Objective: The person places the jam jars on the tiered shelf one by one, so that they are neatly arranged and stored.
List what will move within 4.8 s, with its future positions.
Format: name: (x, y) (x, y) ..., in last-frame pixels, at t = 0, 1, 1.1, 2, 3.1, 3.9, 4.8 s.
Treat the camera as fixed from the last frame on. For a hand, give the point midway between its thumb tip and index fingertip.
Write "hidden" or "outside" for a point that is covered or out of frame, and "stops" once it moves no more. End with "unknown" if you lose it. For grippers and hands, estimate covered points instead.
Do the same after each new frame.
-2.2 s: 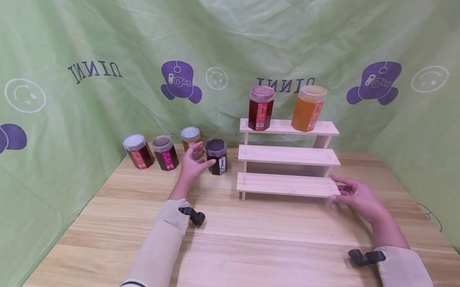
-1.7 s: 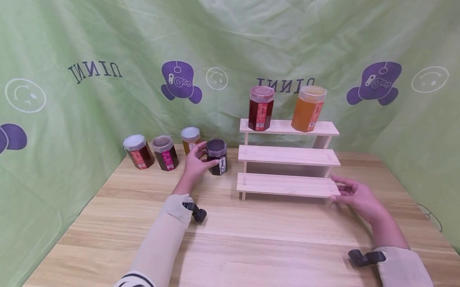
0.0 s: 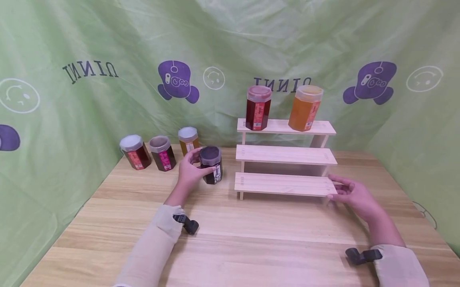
dark purple jam jar with white label: (211, 165) (212, 166) (212, 167) (217, 165) (232, 164) (245, 164) (263, 163)
left hand: (208, 158) (208, 159) (209, 159) (213, 156) (228, 154) (242, 154) (262, 153)

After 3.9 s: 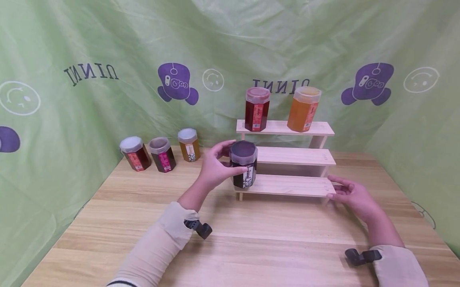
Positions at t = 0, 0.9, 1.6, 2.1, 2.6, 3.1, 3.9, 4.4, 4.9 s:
dark purple jam jar with white label: (244, 164) (262, 163) (275, 161) (286, 155) (293, 150) (302, 147) (311, 143) stops
left hand: (241, 154) (261, 154) (275, 151) (286, 144) (295, 140) (304, 137) (312, 132) (312, 131) (307, 136)

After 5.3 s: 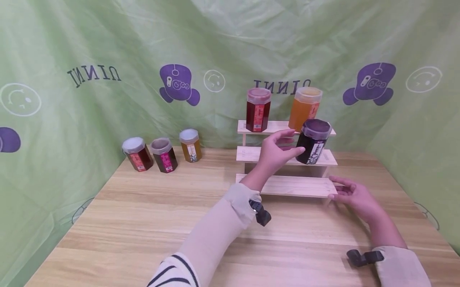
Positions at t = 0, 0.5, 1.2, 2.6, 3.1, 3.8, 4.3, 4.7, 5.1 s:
left hand: (301, 140) (290, 144) (272, 155) (235, 156) (219, 155) (199, 156) (181, 153) (171, 152) (163, 152)

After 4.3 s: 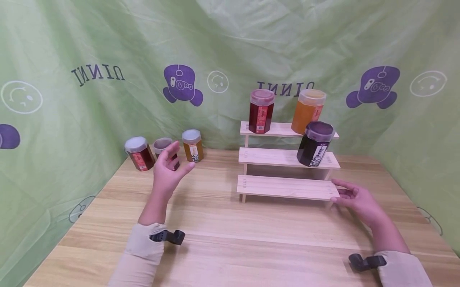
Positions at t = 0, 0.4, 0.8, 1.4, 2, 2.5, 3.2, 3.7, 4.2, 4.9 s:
dark jam jar with pink label: (165, 155) (165, 155) (165, 155) (165, 155) (166, 156) (166, 155) (166, 159) (169, 161) (172, 163) (178, 165)
left hand: (184, 153) (173, 152) (166, 152) (159, 150) (159, 148) (161, 148) (161, 152) (163, 155) (167, 156) (174, 158)

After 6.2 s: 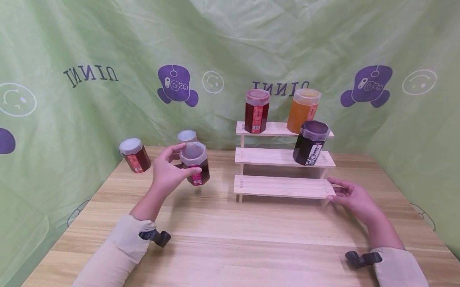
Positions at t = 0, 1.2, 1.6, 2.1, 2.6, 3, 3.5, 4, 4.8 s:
dark jam jar with pink label: (195, 163) (221, 154) (231, 150) (239, 145) (248, 143) (253, 142) (256, 140) stops
left hand: (192, 156) (221, 146) (230, 141) (239, 134) (249, 132) (253, 131) (257, 130) (257, 130) (246, 140)

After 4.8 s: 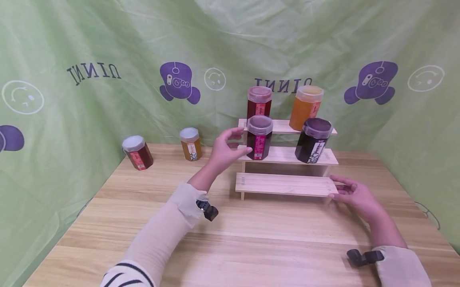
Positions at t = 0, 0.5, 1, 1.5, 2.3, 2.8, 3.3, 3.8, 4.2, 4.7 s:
left hand: (247, 138) (241, 144) (228, 147) (213, 147) (192, 142) (187, 139) (186, 137) stops

